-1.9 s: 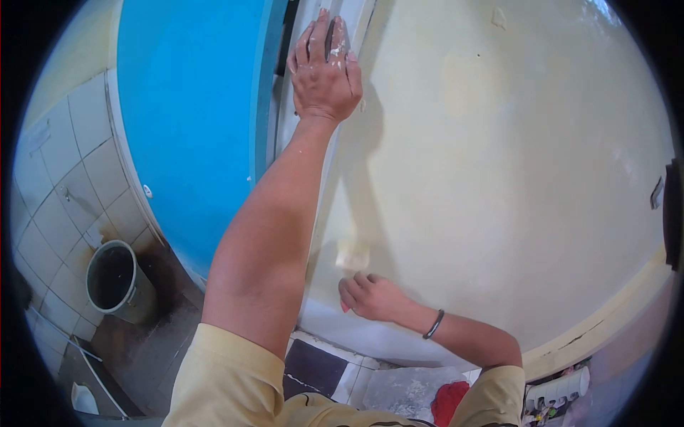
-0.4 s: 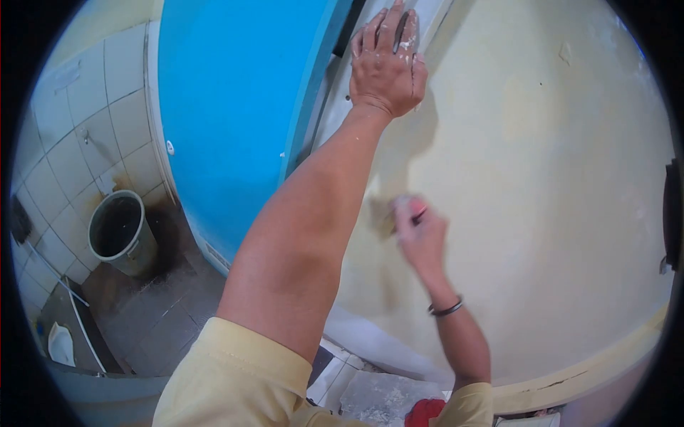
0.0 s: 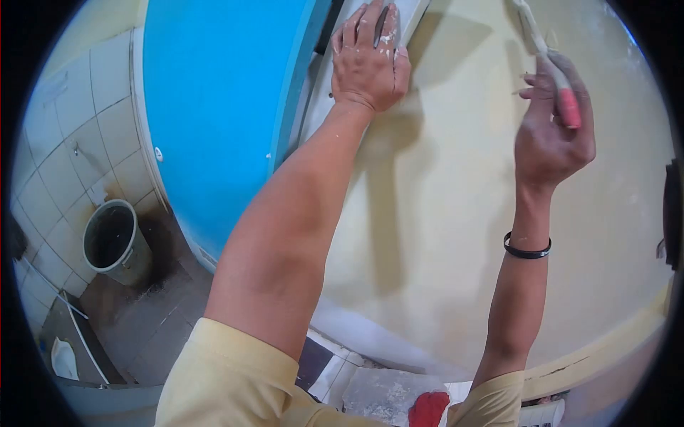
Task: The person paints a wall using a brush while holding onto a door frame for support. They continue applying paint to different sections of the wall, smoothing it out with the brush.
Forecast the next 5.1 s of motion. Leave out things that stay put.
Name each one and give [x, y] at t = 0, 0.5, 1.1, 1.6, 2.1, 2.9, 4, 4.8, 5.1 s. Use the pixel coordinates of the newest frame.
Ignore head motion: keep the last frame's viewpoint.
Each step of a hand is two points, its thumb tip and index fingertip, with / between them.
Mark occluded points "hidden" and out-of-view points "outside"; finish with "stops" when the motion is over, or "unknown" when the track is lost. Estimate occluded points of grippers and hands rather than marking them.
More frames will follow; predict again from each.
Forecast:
paintbrush with red-tipped handle: [543, 56] [360, 232] [489, 83] [446, 165] [439, 138] [433, 129] [413, 148] [515, 201] [625, 138]
right hand: [528, 64]/[540, 57] [367, 262]/[365, 248] [503, 85]/[500, 81] [455, 176]/[465, 169] [460, 148]/[461, 144] [413, 188]/[415, 160] [394, 209]/[395, 182] [532, 208]/[529, 201] [621, 157]/[629, 141]

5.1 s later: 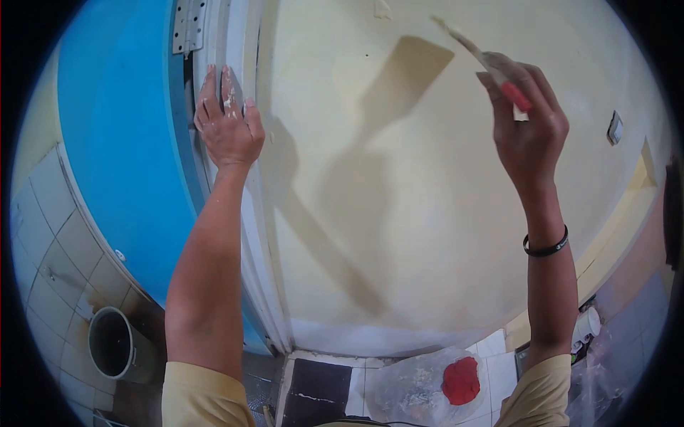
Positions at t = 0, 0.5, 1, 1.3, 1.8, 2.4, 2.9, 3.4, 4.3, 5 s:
paintbrush with red-tipped handle: [481, 59] [352, 255] [394, 163] [526, 29] [375, 288] [415, 173] [447, 34] [452, 92] [481, 32] [496, 37]
right hand: [486, 81]/[485, 60] [358, 296]/[354, 280] [412, 162]/[403, 158] [508, 32]/[506, 19] [381, 307]/[380, 296] [476, 14]/[473, 19] [446, 90]/[445, 76] [490, 95]/[477, 88] [526, 43]/[512, 47] [531, 41]/[523, 46]

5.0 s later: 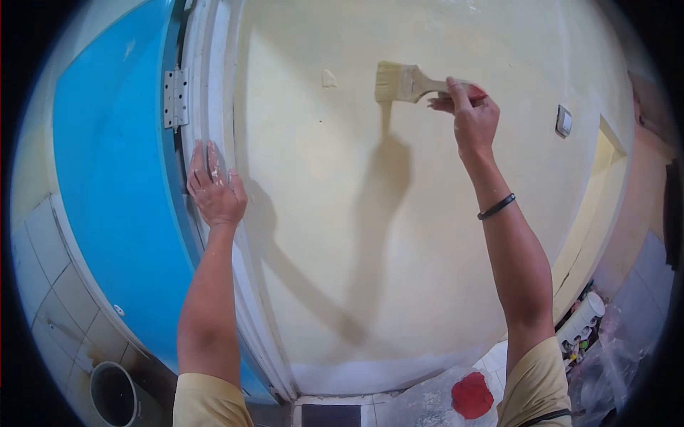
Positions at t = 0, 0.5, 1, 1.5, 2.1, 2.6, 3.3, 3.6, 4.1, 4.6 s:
paintbrush with red-tipped handle: [421, 84] [368, 144] [399, 116] [407, 107] [410, 135] [428, 241] [465, 383] hidden hidden hidden
right hand: [450, 78]/[446, 85] [381, 187]/[370, 167] [418, 131]/[416, 117] [439, 109]/[430, 113] [440, 136]/[433, 133] [444, 266]/[448, 249] [486, 384]/[482, 382] [618, 344]/[614, 320] unknown

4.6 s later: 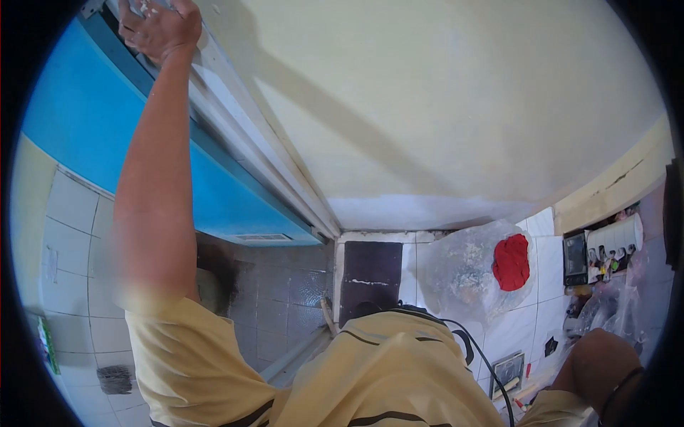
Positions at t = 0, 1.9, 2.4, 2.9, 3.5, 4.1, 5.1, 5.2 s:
paintbrush with red-tipped handle: hidden hidden hidden [372, 285] [364, 285] [399, 139] hidden hidden

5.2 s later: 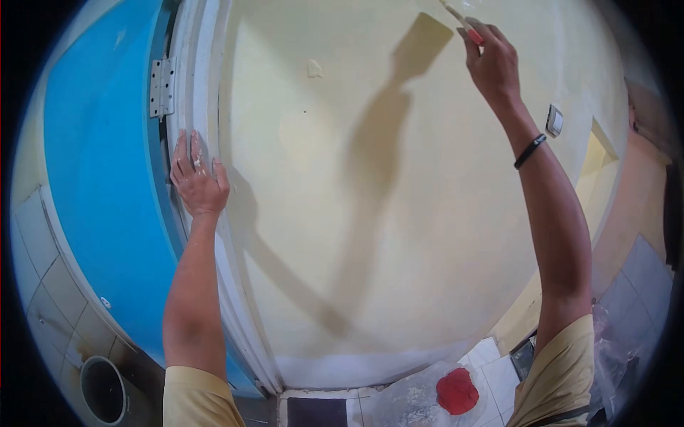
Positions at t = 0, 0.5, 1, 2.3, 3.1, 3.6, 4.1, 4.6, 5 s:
paintbrush with red-tipped handle: [460, 18] [400, 66] [543, 95] [570, 101] [533, 75] [550, 83] [532, 58] [519, 82] [515, 108]
right hand: [463, 32]/[466, 22] [417, 63]/[415, 69] [550, 87]/[547, 95] [563, 91]/[561, 95] [542, 72]/[539, 77] [555, 83]/[553, 85] [550, 67]/[542, 68] [531, 90]/[530, 82] [527, 125]/[527, 116]

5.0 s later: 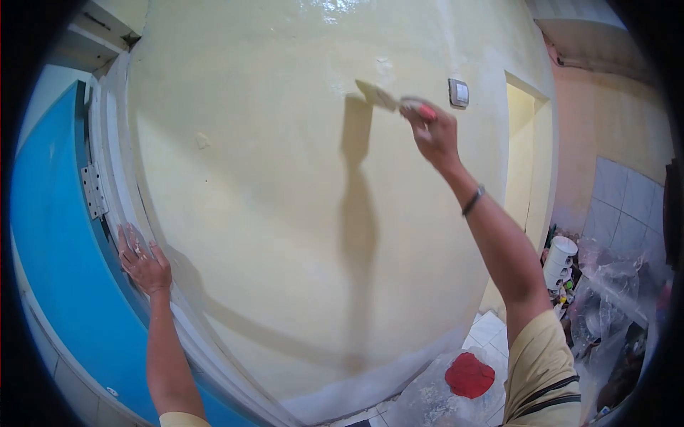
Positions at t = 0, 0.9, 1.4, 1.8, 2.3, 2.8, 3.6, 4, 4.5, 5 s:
paintbrush with red-tipped handle: [392, 102] [487, 371] [505, 374] [488, 364] [450, 375] [305, 336] [183, 292] [182, 299] [176, 219] hidden
right hand: [410, 114]/[408, 105] [497, 376]/[493, 372] [521, 378]/[517, 376] [508, 368]/[503, 365] [465, 373]/[460, 374] [290, 316]/[298, 313] [143, 273]/[154, 262] [145, 277]/[155, 265] [152, 191]/[173, 196] [135, 75]/[133, 71]

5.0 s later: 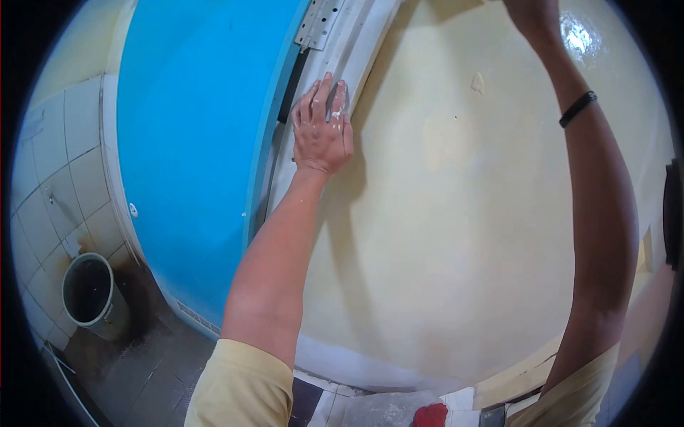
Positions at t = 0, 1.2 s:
right hand: outside [486, 45]/[492, 45]

